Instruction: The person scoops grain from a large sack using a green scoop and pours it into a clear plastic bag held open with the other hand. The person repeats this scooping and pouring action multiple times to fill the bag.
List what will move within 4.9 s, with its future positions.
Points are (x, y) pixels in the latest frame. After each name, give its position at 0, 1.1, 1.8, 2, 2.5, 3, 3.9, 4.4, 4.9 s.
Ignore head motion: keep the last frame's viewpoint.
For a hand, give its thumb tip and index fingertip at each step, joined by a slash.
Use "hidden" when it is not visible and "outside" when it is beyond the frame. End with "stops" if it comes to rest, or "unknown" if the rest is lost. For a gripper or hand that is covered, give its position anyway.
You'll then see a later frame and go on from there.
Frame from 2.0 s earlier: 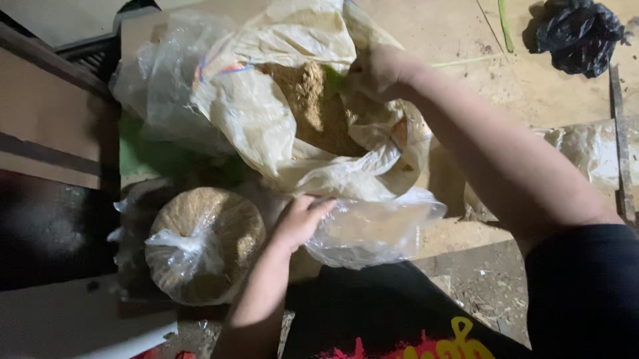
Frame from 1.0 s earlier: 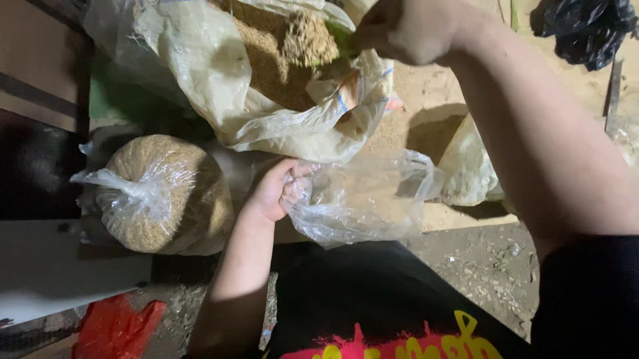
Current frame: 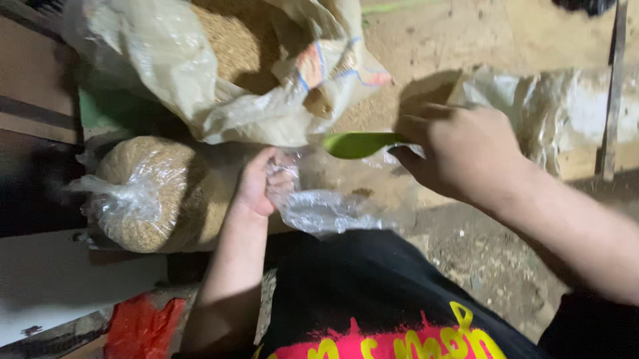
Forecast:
green plastic scoop: (357, 145) (391, 22) (280, 84) (268, 77) (268, 81) (264, 50) (273, 37) (313, 66) (348, 141)
open clear plastic bag: (341, 194) (340, 188) (340, 188) (340, 188) (340, 188) (340, 188) (340, 190) (320, 186) (330, 190)
large white woven grain sack: (250, 60) (250, 60) (247, 46) (244, 43) (241, 41) (239, 49) stops
left hand: (273, 146)/(278, 157) (202, 138)/(204, 136) (252, 144)/(228, 109) (252, 141)/(225, 103) (245, 140)/(223, 98) (227, 159)/(209, 155) (275, 175)/(283, 153) (272, 180)/(275, 146) (284, 187)/(279, 139)
right hand: (399, 151)/(414, 138) (422, 57)/(428, 56) (290, 63)/(286, 61) (287, 73)/(279, 70) (280, 81)/(276, 74) (288, 55)/(282, 41) (299, 46)/(297, 31) (356, 65)/(346, 63) (388, 135)/(368, 128)

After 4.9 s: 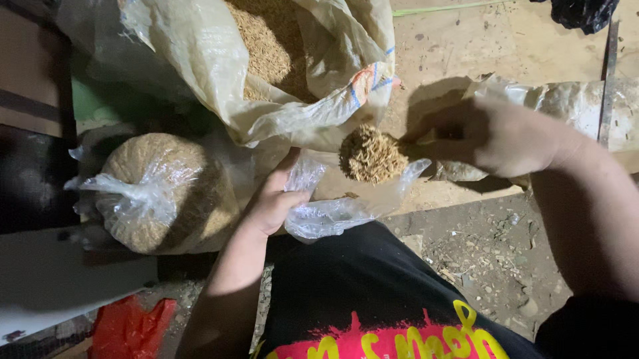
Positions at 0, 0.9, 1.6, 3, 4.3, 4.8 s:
green plastic scoop: (384, 154) (415, 175) (459, 100) (311, 50) (350, 171) (446, 170)
open clear plastic bag: (347, 197) (358, 198) (355, 200) (332, 199) (323, 193) (329, 189)
left hand: (307, 194)/(302, 145) (307, 219)/(317, 155) (289, 186)/(290, 158) (262, 159)/(279, 159) (250, 150)/(274, 148) (249, 153)/(273, 151)
right hand: (427, 150)/(405, 142) (438, 180)/(440, 154) (467, 135)/(470, 95) (341, 55)/(337, 56) (389, 182)/(382, 168) (433, 167)/(430, 154)

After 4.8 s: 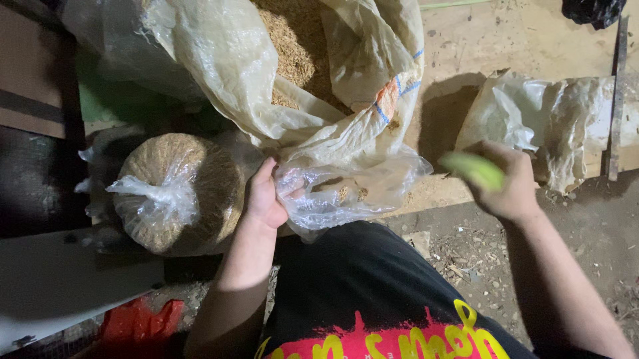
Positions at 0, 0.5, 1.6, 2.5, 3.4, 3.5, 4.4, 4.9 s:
green plastic scoop: (473, 171) (430, 146) (326, 59) (327, 58) (305, 80) (306, 80) (309, 72) (315, 67)
open clear plastic bag: (347, 189) (343, 195) (347, 197) stops
left hand: (270, 156)/(293, 153) (272, 156)/(294, 155) (271, 163)/(289, 162) (271, 166)/(288, 168) (274, 153)/(285, 149) (272, 154)/(280, 148) (272, 157)/(287, 153) (278, 148)/(295, 147)
right hand: (460, 168)/(456, 154) (417, 175)/(417, 173) (371, 64)/(376, 70) (348, 80)/(345, 52) (324, 86)/(332, 90) (327, 86)/(333, 89) (334, 87)/(331, 87) (326, 96)/(317, 96)

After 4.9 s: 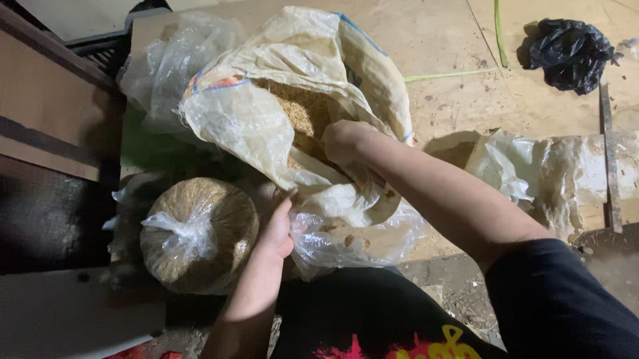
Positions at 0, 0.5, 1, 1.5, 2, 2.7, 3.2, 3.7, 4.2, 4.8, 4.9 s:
green plastic scoop: (326, 123) (331, 119) (338, 113) (377, 147) (390, 226) (425, 213) (440, 183) (451, 173) (428, 182) (413, 203) (450, 176)
open clear plastic bag: (354, 241) (345, 247) (348, 243) (357, 238) (350, 246) (359, 245) (359, 238) (361, 230) (361, 238) (363, 248) (362, 243)
left hand: (292, 191)/(306, 190) (303, 205)/(281, 188) (325, 223)/(322, 214) (311, 202)/(317, 200) (307, 205)/(319, 202) (313, 211)/(328, 213) (310, 218)/(308, 207) (303, 218)/(298, 214) (308, 217)/(298, 190) (312, 256)/(313, 244) (289, 240)/(293, 237)
right hand: (335, 146)/(327, 146) (346, 132)/(335, 126) (370, 115)/(355, 112) (419, 144)/(400, 144) (416, 227)/(405, 218) (442, 222)/(441, 206) (434, 212)/(434, 202) (438, 200)/(440, 187) (432, 208)/(439, 197) (427, 227)/(422, 215) (439, 211)/(431, 200)

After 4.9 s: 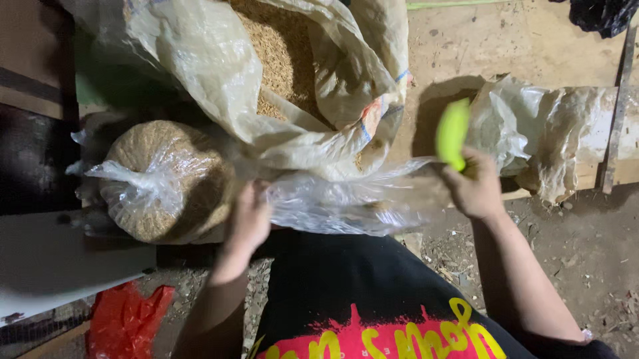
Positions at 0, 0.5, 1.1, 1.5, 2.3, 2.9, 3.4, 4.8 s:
green plastic scoop: (452, 134) (436, 62) outside outside outside (495, 17) outside outside
open clear plastic bag: (351, 201) (347, 180) stops
large white woven grain sack: (280, 78) (282, 60) (300, 11) outside (314, 24) (321, 26) (323, 22) (352, 1)
left hand: (272, 196)/(277, 194) (253, 126)/(250, 124) (280, 68)/(280, 46) (289, 55)/(287, 20) (284, 74)/(283, 51) (196, 58)/(181, 47) outside outside
right hand: (435, 172)/(428, 160) (415, 94)/(431, 73) (403, 9)/outside outside outside (487, 49)/(468, 49) (434, 28)/(457, 21) outside

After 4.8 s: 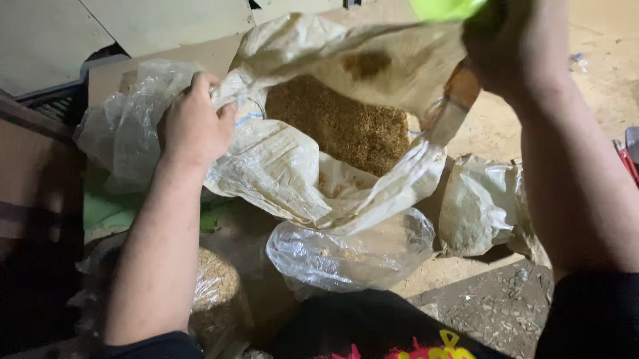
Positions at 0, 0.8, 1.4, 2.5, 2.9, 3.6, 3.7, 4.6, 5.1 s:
green plastic scoop: (445, 8) (387, 143) (351, 142) (336, 92) (344, 97) (357, 239) (358, 247) (391, 232) (415, 207)
open clear plastic bag: (349, 253) (349, 253) (349, 253) (346, 260) (347, 256) (349, 272) (347, 274) (338, 274) (352, 264)
large white woven grain sack: (334, 122) (335, 133) (310, 126) (317, 153) stops
left hand: (233, 108)/(215, 84) (255, 181)/(221, 172) (286, 193)/(286, 177) (298, 260)/(250, 233) (281, 249)/(278, 257) (279, 247)/(283, 249) (278, 248)/(282, 249) (266, 262)/(270, 263) (288, 272)/(261, 251)
right hand: (475, 25)/(482, 31) (411, 140)/(419, 145) (356, 150)/(364, 152) (358, 105)/(363, 99) (375, 107)/(374, 102) (387, 244)/(382, 232) (387, 253)/(384, 241) (409, 250)/(413, 241) (430, 242)/(439, 223)

